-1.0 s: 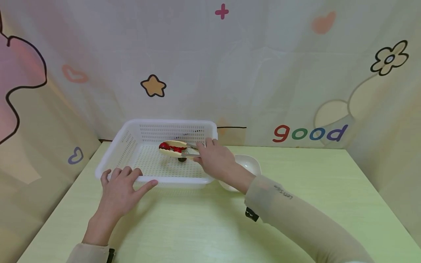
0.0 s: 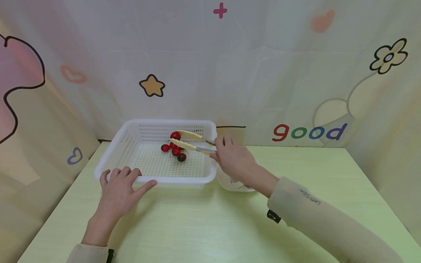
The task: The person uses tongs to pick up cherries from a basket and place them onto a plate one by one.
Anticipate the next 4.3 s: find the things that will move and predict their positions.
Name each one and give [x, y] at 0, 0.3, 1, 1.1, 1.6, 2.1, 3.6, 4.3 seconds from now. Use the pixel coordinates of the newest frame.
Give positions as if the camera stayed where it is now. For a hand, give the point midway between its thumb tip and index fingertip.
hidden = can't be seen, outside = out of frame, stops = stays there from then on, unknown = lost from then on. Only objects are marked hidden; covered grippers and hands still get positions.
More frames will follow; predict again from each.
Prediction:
metal tongs with cream tips: [197, 144] [205, 145] [227, 148] [231, 149] [245, 156] [253, 164] [250, 168] [251, 155]
red cherry with dark side: [176, 137] [182, 136] [203, 138] [207, 138] [221, 144] [228, 153] [225, 170] [225, 170]
right hand: [217, 151] [225, 152] [245, 158] [249, 159] [260, 166] [267, 172] [265, 174] [266, 163]

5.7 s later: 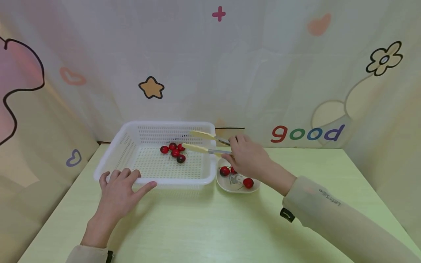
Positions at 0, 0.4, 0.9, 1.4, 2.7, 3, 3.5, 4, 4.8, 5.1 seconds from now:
metal tongs with cream tips: [212, 145] [200, 142] [197, 137] [193, 138] [187, 147] [187, 146] [187, 146] [189, 142] [195, 138] [200, 136]
dark red cherry: [172, 146] [172, 146] [172, 146] [172, 146] [172, 146] [172, 146] [173, 146] [173, 140] [176, 134] [180, 131]
right hand: [230, 151] [220, 148] [214, 142] [210, 143] [201, 150] [200, 149] [203, 150] [204, 146] [212, 141] [218, 141]

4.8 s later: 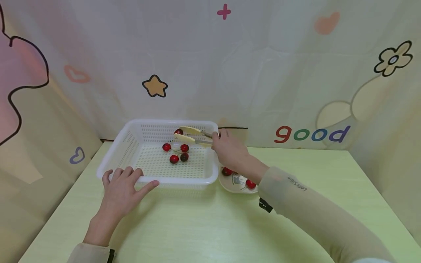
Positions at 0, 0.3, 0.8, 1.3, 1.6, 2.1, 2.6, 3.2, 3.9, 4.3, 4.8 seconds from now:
metal tongs with cream tips: [198, 137] [203, 135] [216, 136] [231, 140] [244, 144] [259, 154] [263, 166] [261, 167] [260, 164] [257, 158] [248, 146]
dark red cherry: [179, 133] [183, 130] [193, 128] [205, 130] [216, 132] [232, 142] [236, 155] [236, 160] [230, 164] stops
right hand: [215, 141] [221, 141] [234, 143] [249, 148] [261, 153] [276, 164] [279, 173] [278, 170] [276, 167] [273, 163] [266, 153]

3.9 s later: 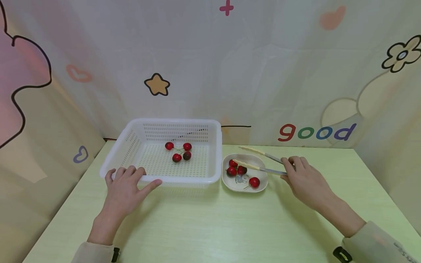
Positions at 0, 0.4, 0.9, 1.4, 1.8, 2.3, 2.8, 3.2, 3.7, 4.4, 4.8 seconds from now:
metal tongs with cream tips: [263, 163] [260, 156] [251, 145] [233, 140] [221, 142] [204, 139] [191, 140] [186, 143] [184, 146] [183, 149] [183, 143]
right hand: [280, 166] [277, 162] [270, 152] [254, 147] [241, 147] [223, 142] [207, 142] [200, 144] [198, 148] [199, 151] [199, 148]

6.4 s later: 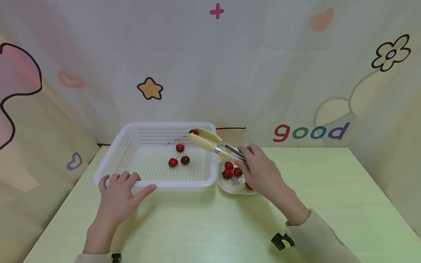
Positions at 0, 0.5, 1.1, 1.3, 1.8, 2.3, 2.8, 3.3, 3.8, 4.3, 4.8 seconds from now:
metal tongs with cream tips: [218, 146] [252, 152] [263, 158] [262, 162] [260, 170] [260, 166] [262, 161] [259, 158] [248, 155] [233, 154] [216, 155]
red cherry: [194, 134] [225, 135] [239, 143] [239, 149] [239, 161] [239, 165] [239, 165] [239, 165] [239, 165] hidden hidden
right hand: [237, 157] [266, 163] [278, 167] [277, 170] [275, 178] [274, 173] [276, 171] [271, 170] [262, 166] [245, 168] [232, 166]

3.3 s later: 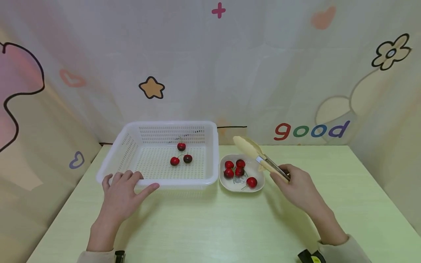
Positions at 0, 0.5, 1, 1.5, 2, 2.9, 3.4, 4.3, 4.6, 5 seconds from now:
metal tongs with cream tips: [260, 156] [250, 153] [234, 152] [218, 154] [201, 147] [195, 147] [195, 147] [194, 147] [196, 145] [201, 140]
red cherry: [182, 147] [182, 147] [182, 147] [182, 147] [182, 147] [182, 147] [182, 147] [179, 146] [179, 141] [181, 136]
right hand: [272, 169] [263, 164] [247, 166] [234, 164] [220, 155] [209, 152] [206, 151] [207, 151] [211, 149] [219, 148]

